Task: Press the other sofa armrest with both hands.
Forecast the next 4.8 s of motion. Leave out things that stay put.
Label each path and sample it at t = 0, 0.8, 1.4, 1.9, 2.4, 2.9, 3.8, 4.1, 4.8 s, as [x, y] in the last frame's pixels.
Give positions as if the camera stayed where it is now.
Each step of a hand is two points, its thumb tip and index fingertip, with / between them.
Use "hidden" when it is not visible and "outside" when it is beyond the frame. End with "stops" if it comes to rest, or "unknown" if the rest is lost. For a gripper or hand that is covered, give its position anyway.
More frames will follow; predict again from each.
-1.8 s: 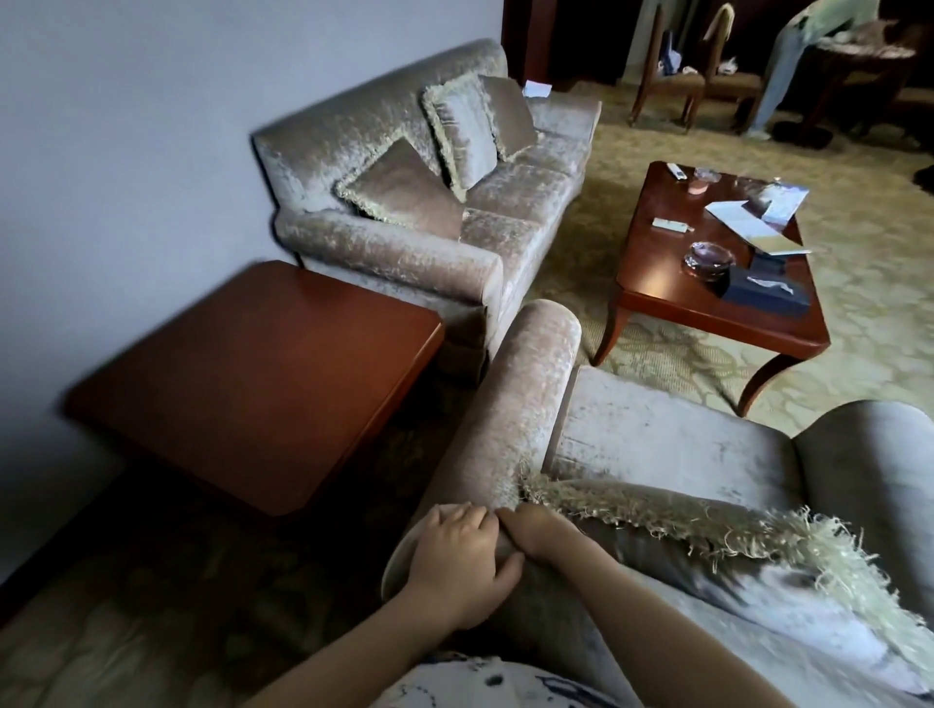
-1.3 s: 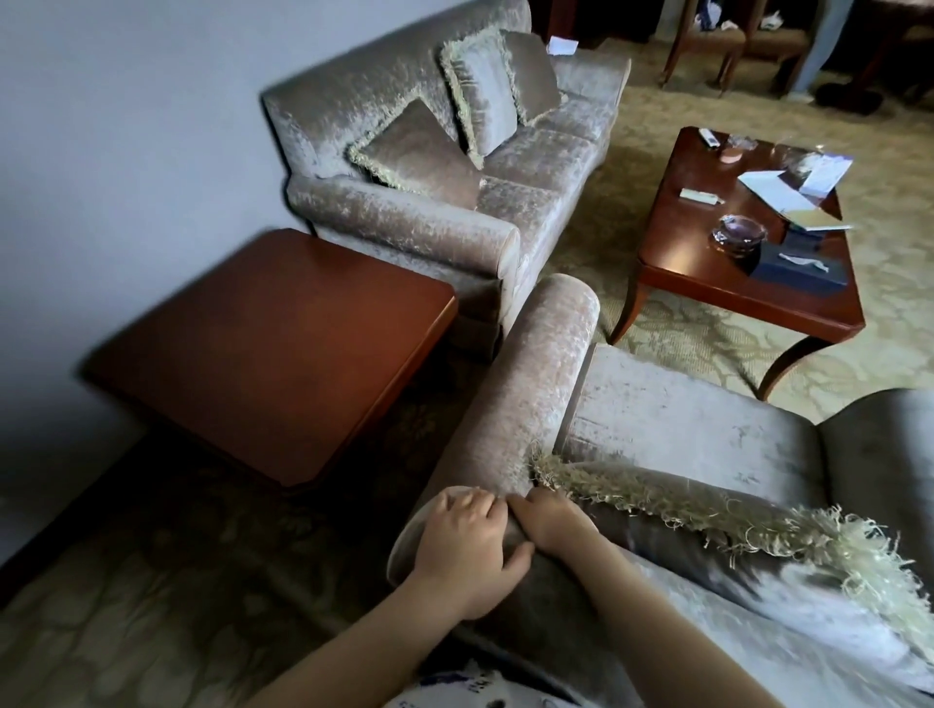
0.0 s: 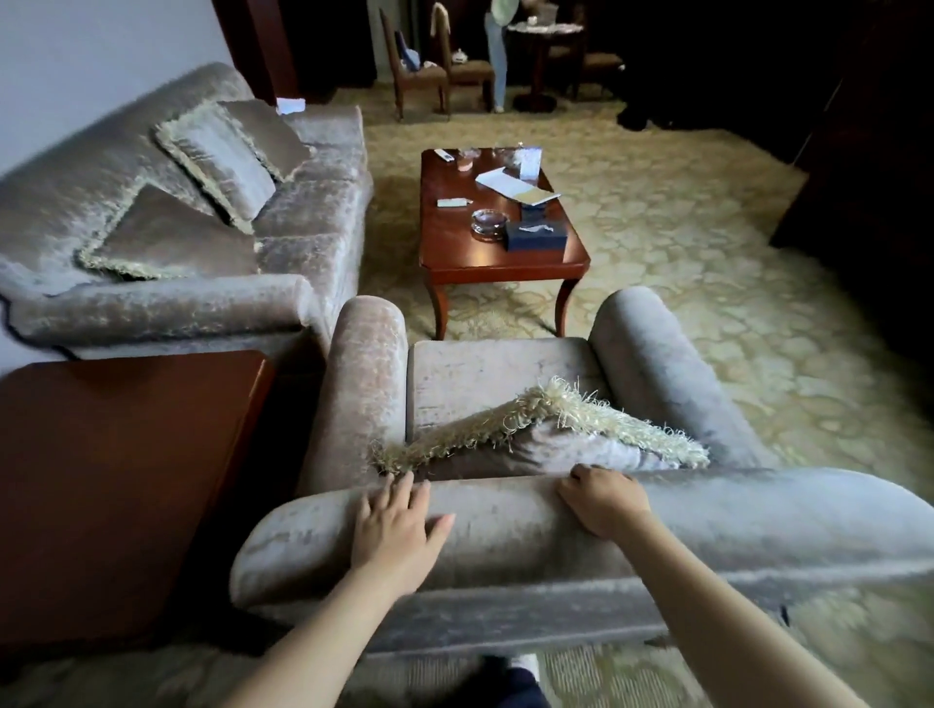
left hand: [449, 509]/[424, 475] [617, 477]/[576, 461] [632, 472]/[567, 469] [488, 482]/[437, 480] [348, 502]/[279, 512] [300, 502]/[248, 536] [263, 574]/[291, 576] [265, 578]/[289, 586] [558, 478]/[525, 462]
right hand: [563, 478]/[575, 487] [730, 461]/[737, 467] [754, 470]/[751, 478] [749, 465]/[749, 475] [541, 487]/[550, 477] [336, 506]/[352, 497] [257, 565]/[301, 567] [251, 574]/[298, 576] [561, 460]/[562, 449]

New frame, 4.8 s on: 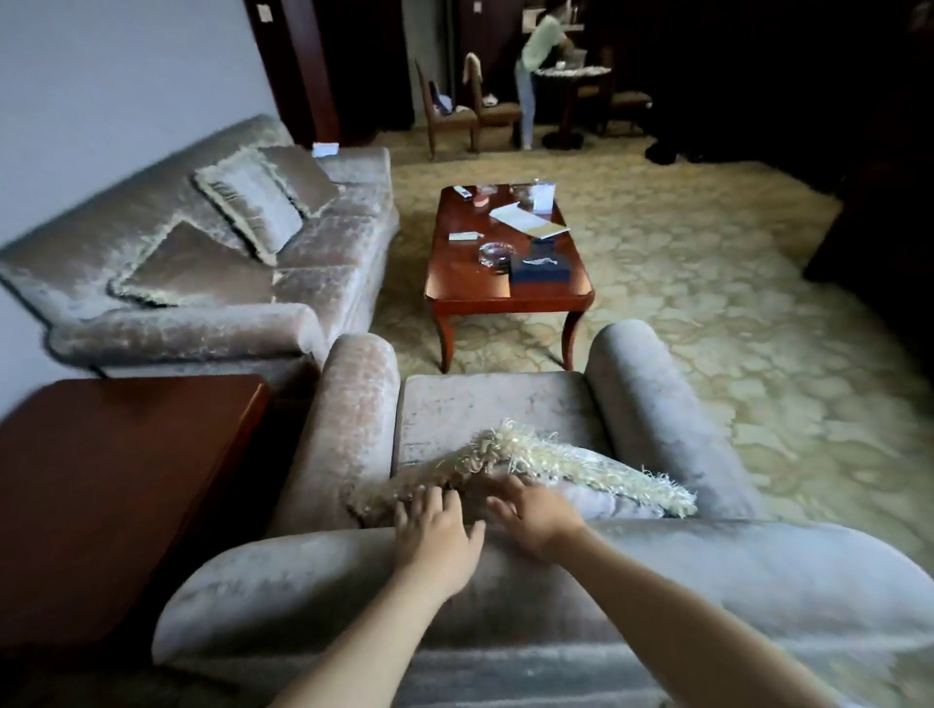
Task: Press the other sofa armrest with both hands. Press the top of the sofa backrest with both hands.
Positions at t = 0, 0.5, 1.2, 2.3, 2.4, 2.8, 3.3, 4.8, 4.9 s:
left hand: [480, 517]/[454, 497] [745, 557]/[686, 507] [813, 428]/[757, 394] [761, 318]/[722, 311] [732, 302]/[697, 294] [655, 333]/[622, 339] [623, 349]/[604, 368] [633, 356]/[616, 372] [632, 339]/[615, 354]
right hand: [488, 497]/[498, 485] [752, 549]/[758, 520] [845, 419]/[849, 395] [803, 293]/[779, 274] [764, 276]/[744, 260] [680, 309]/[660, 303] [609, 327]/[601, 331] [628, 346]/[603, 341] [629, 336]/[604, 331]

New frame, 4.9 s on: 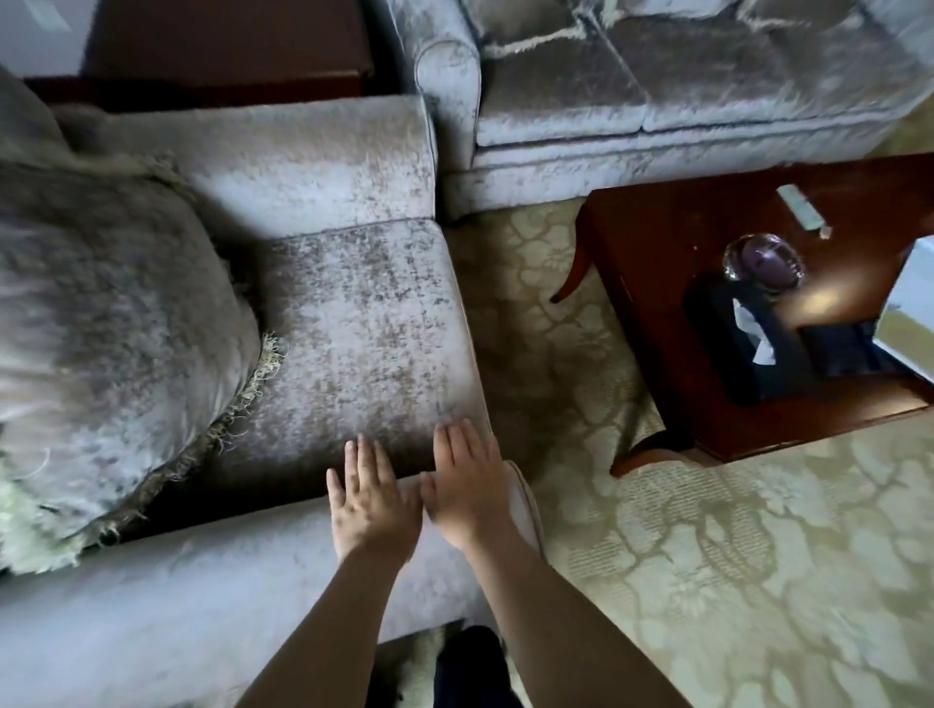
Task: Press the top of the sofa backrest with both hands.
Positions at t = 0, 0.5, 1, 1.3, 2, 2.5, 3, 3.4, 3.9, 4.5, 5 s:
left hand: [416, 471]/[366, 435] [245, 417]/[139, 362] outside unknown
right hand: [425, 466]/[442, 416] [271, 407]/[291, 327] outside outside outside outside outside outside outside outside outside

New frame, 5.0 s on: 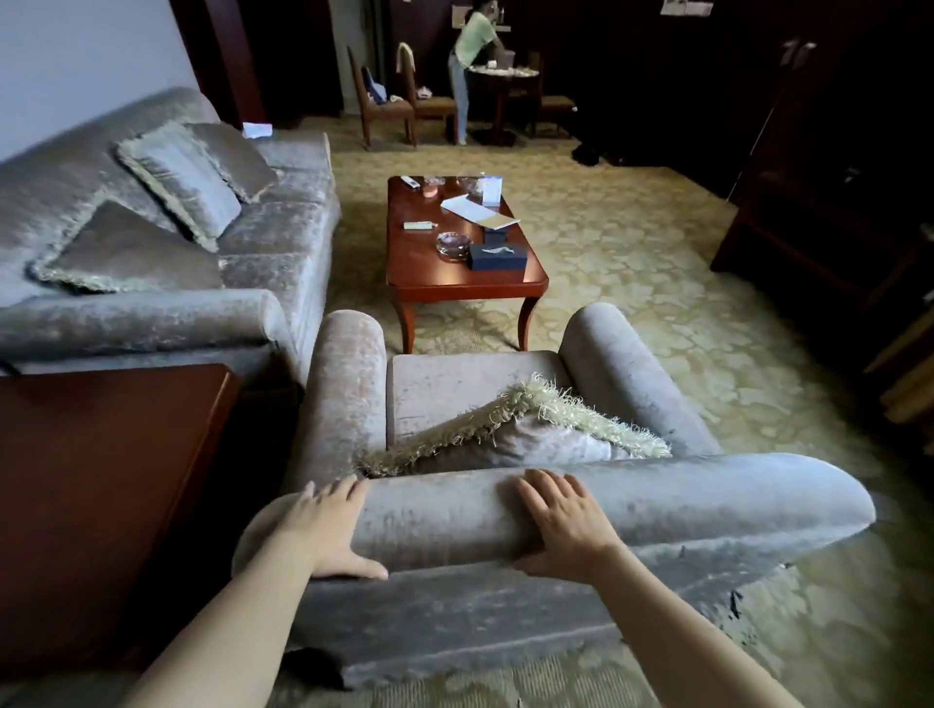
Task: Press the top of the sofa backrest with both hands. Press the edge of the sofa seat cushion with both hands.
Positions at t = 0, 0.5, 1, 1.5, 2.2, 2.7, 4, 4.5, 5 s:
left hand: [392, 572]/[368, 469] [599, 578]/[546, 506] [641, 538]/[589, 467] [693, 501]/[640, 479] [726, 502]/[677, 485] [798, 489]/[752, 489] [777, 472]/[739, 464] [794, 465]/[758, 461] [673, 556]/[607, 509]
right hand: [516, 573]/[521, 485] [595, 554]/[596, 487] [648, 499]/[649, 474] [724, 481]/[723, 464] [733, 482]/[725, 466] [790, 465]/[776, 463] [783, 460]/[772, 456] [795, 442]/[782, 442] [680, 511]/[660, 465]

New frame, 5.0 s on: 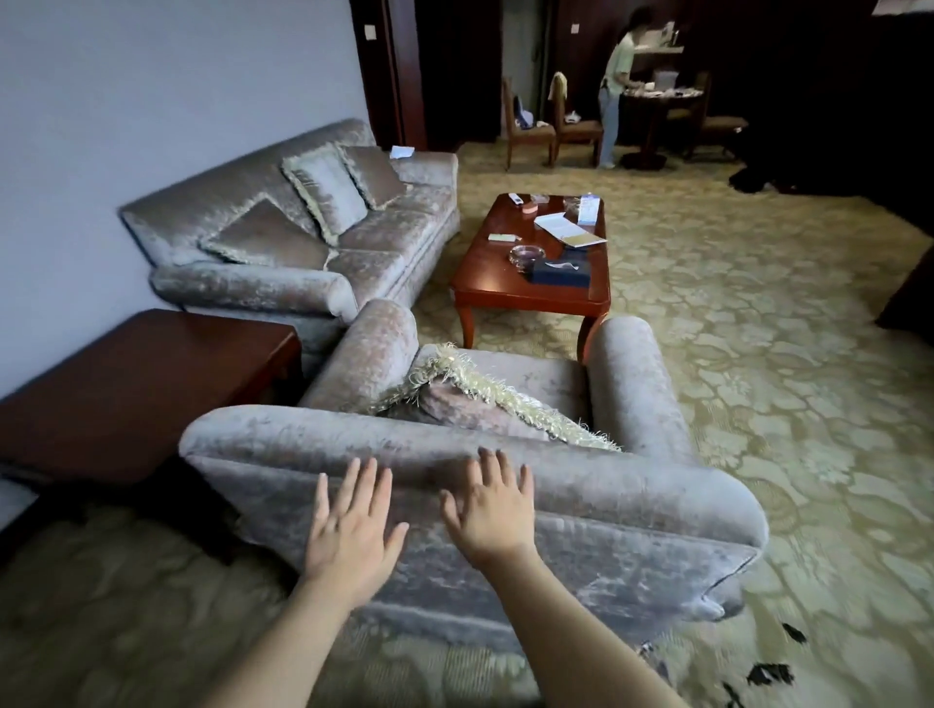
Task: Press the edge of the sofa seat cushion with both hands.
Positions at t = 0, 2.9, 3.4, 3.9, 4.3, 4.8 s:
right hand: [446, 490]/[471, 453] [227, 383]/[242, 396] [218, 385]/[239, 400] [213, 410]/[251, 398] [315, 429]/[350, 414] [487, 446]/[519, 437]

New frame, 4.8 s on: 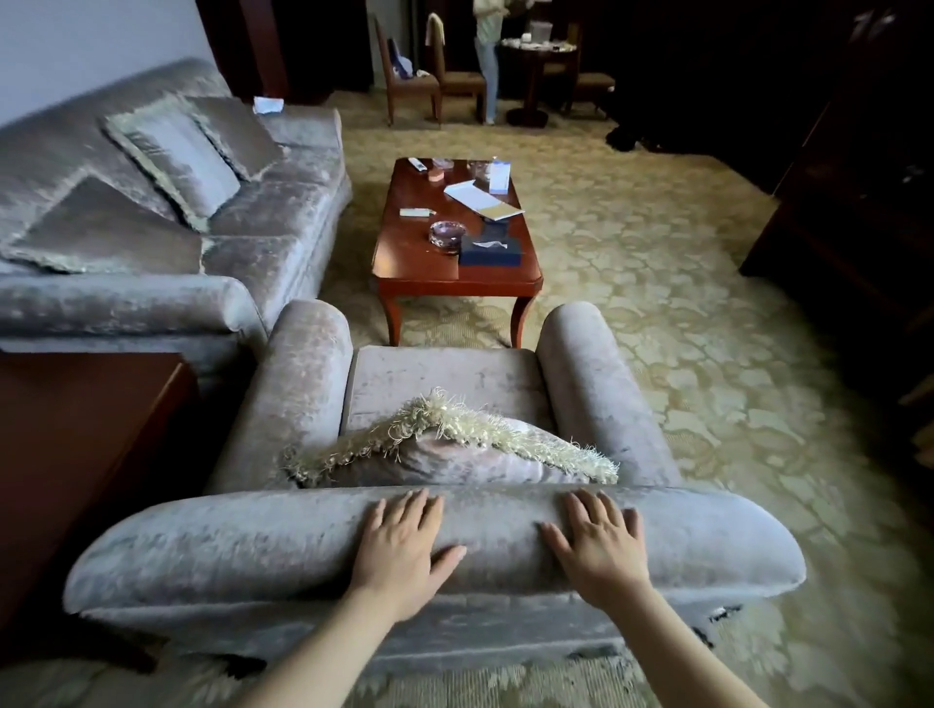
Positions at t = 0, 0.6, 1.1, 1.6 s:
left hand: [462, 540]/[437, 490] [724, 484]/[674, 439] [702, 494]/[659, 453] [686, 473]/[633, 477]
right hand: [543, 520]/[564, 492] [769, 460]/[744, 420] [730, 307]/[684, 293] [676, 286]/[637, 272]

